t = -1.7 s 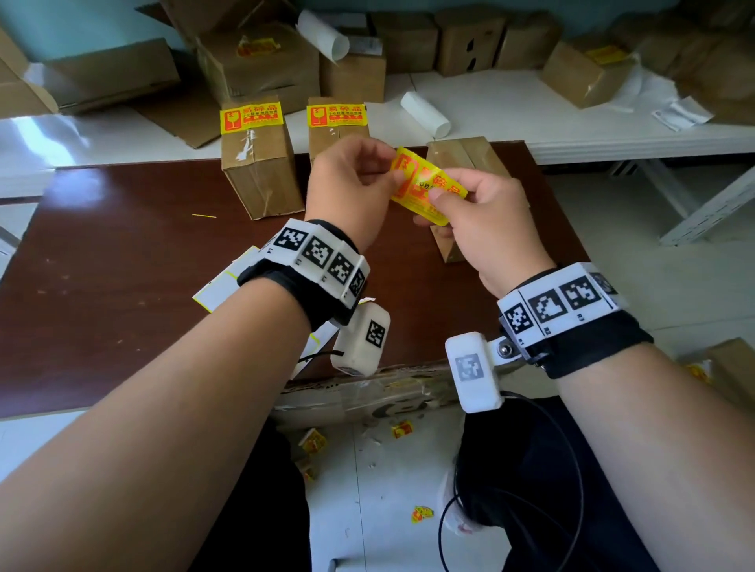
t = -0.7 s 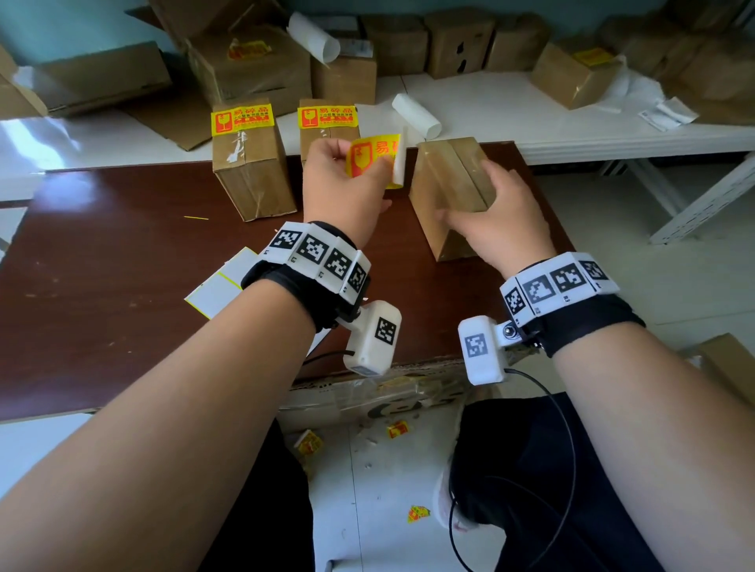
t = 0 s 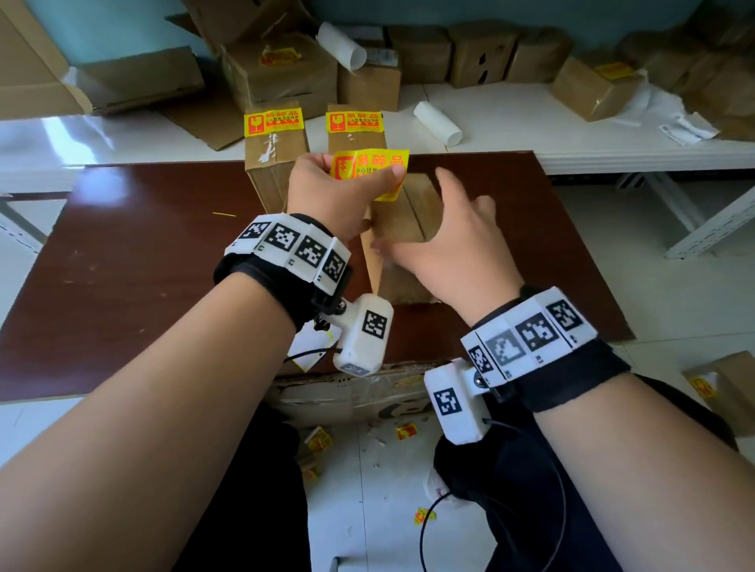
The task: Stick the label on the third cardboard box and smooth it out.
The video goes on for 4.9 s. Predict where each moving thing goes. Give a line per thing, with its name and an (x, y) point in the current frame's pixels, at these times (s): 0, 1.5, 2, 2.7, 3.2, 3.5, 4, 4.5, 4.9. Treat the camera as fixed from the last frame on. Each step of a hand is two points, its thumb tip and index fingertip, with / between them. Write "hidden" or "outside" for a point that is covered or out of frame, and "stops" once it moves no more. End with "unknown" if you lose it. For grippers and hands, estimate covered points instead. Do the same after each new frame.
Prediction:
yellow fragile label: (370, 169) (387, 159) (393, 161) (393, 170) (390, 178) (390, 181) (392, 185) stops
small taped cardboard box: (402, 233) (388, 239) stops
left hand: (410, 167)/(352, 167) (356, 158)/(355, 168) (361, 158)/(356, 169) (362, 163)/(357, 183) (368, 172)/(359, 188) (369, 176)/(354, 189) (369, 183)/(351, 191) stops
right hand: (374, 244)/(441, 173) (408, 161)/(420, 172) (420, 160)/(426, 166) (420, 163)/(423, 178) (415, 174)/(422, 185) (413, 175)/(422, 192) (414, 180)/(426, 199) (413, 185)/(420, 188) (411, 188)/(416, 194)

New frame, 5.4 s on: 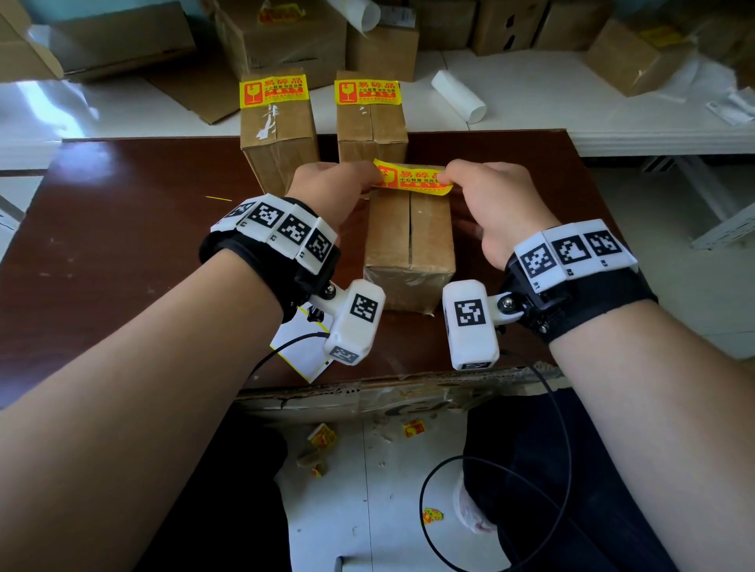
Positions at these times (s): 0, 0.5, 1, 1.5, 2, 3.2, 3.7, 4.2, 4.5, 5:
left hand: (380, 174)/(366, 177) (384, 179)/(369, 182) (382, 181)/(369, 183) (385, 180)/(368, 180) (385, 181)/(369, 181) (385, 185)/(364, 183) (384, 182)/(362, 183) (378, 189)/(375, 191) (378, 189)/(375, 190) (378, 187)/(360, 188)

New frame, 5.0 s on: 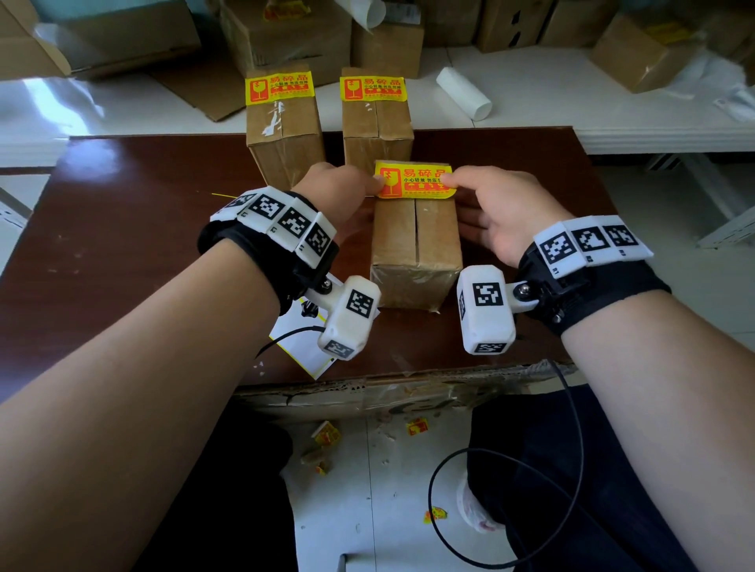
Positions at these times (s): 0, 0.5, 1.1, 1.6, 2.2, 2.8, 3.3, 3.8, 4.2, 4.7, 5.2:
small taped cardboard box: (416, 237) (426, 234) (420, 224) (420, 220) (420, 216) (420, 211) stops
left hand: (383, 183)/(365, 185) (411, 167)/(375, 174) (427, 161)/(395, 140) (403, 153)/(392, 138) (395, 142)/(396, 139) (408, 151)/(392, 126) (398, 147)/(387, 124) (385, 132)/(386, 127) (419, 176)/(387, 139) (406, 190)/(387, 133) (384, 206)/(384, 134)
right hand: (442, 182)/(445, 180) (455, 184)/(452, 182) (420, 184)/(439, 138) (422, 183)/(447, 137) (422, 178)/(444, 133) (429, 173)/(455, 126) (446, 151)/(457, 123) (462, 140)/(459, 121) (454, 136)/(450, 119) (445, 184)/(453, 127) (452, 208)/(450, 129)

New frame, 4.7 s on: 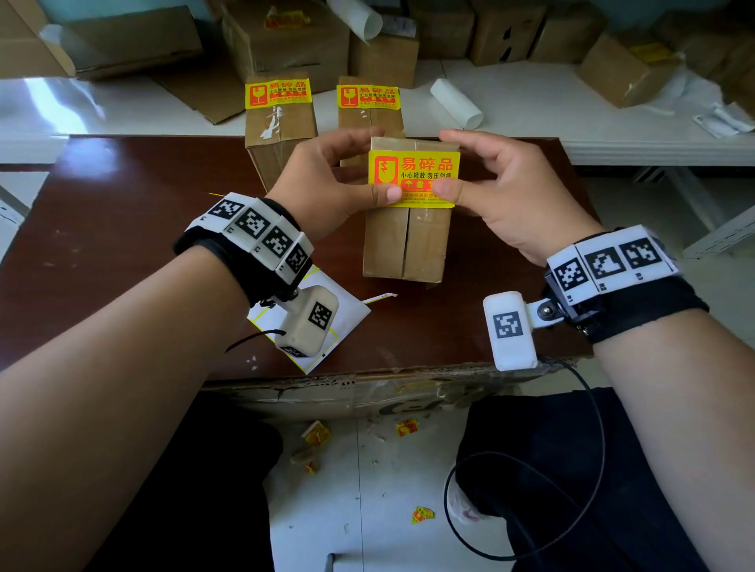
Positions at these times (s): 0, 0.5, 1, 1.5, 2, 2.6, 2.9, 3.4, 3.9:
left hand: (397, 193)/(380, 139) (376, 208)/(378, 140) (408, 153)/(379, 155) (416, 188)/(373, 144) (414, 197)/(378, 141) (389, 191)/(377, 147) (394, 171)/(384, 143) (383, 195)/(373, 141) (412, 187)/(379, 149)
right hand: (434, 188)/(442, 134) (440, 211)/(439, 136) (411, 171)/(433, 142) (410, 218)/(431, 146) (435, 202)/(434, 138) (428, 155)/(436, 147) (408, 185)/(437, 142) (436, 185)/(441, 133) (414, 183)/(432, 139)

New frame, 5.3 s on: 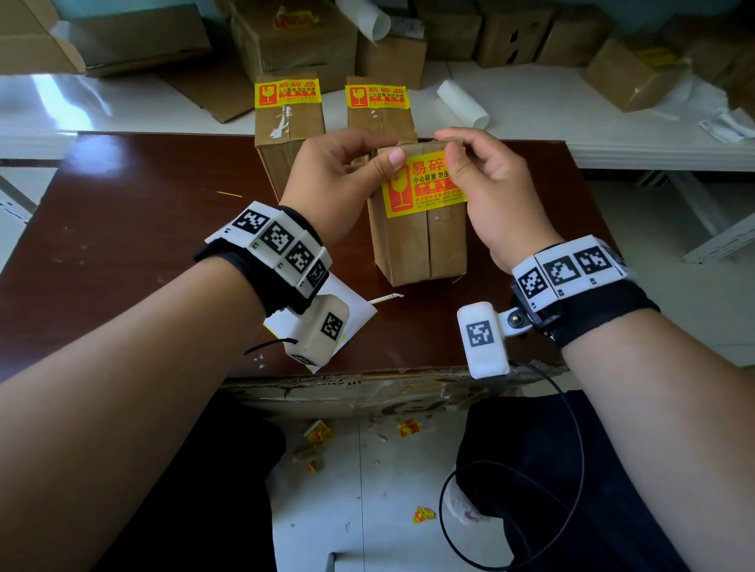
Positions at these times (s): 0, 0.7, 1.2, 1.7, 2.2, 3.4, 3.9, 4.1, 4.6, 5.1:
yellow fragile label: (423, 183) (417, 183) (407, 195) (402, 194) (406, 195) (403, 193) (427, 172) (437, 171) stops
small taped cardboard box: (419, 217) (413, 217) (400, 244) (400, 244) (405, 245) (403, 245) (422, 208) (429, 206) stops
left hand: (398, 152)/(395, 149) (422, 183)/(393, 145) (392, 169)/(382, 180) (387, 168)/(369, 176) (404, 186)/(383, 187) (399, 185)/(379, 185) (394, 163)/(387, 139) (393, 177)/(390, 135) (388, 189)/(390, 137) (388, 188)/(390, 143)
right hand: (452, 146)/(438, 137) (429, 160)/(438, 144) (434, 179)/(446, 211) (433, 204)/(434, 200) (427, 200)/(441, 164) (400, 219)/(401, 222) (430, 164)/(459, 138) (473, 143)/(466, 138) (483, 142)/(466, 129) (478, 142)/(464, 135)

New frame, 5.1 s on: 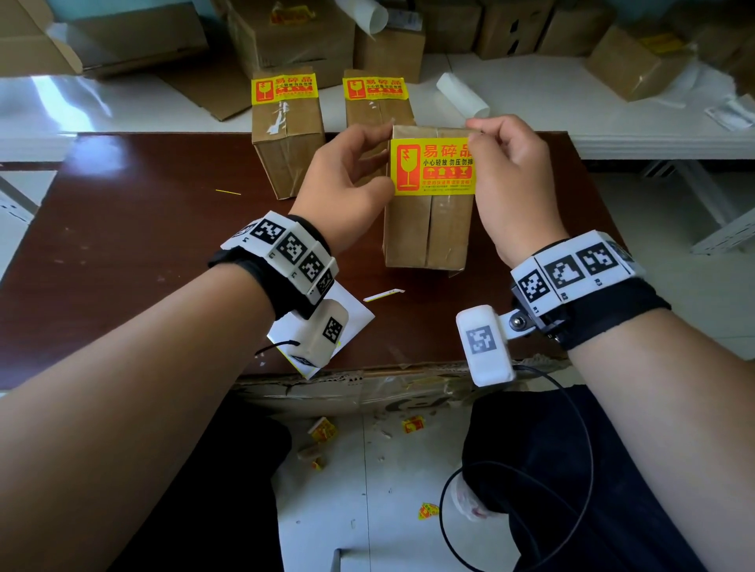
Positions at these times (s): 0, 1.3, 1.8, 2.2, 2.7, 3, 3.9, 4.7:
left hand: (386, 182)/(387, 136) (403, 139)/(387, 137) (385, 139)/(394, 145) (402, 145)/(397, 139) (399, 134)/(395, 145) (418, 144)/(401, 140) (391, 126)/(395, 151) (406, 138)/(400, 131)
right hand: (476, 133)/(462, 126) (463, 186)/(465, 133) (473, 186)/(464, 135) (457, 164)/(462, 131) (454, 178)/(462, 136) (446, 168)/(464, 136) (473, 123)/(469, 150) (447, 140)/(466, 139)

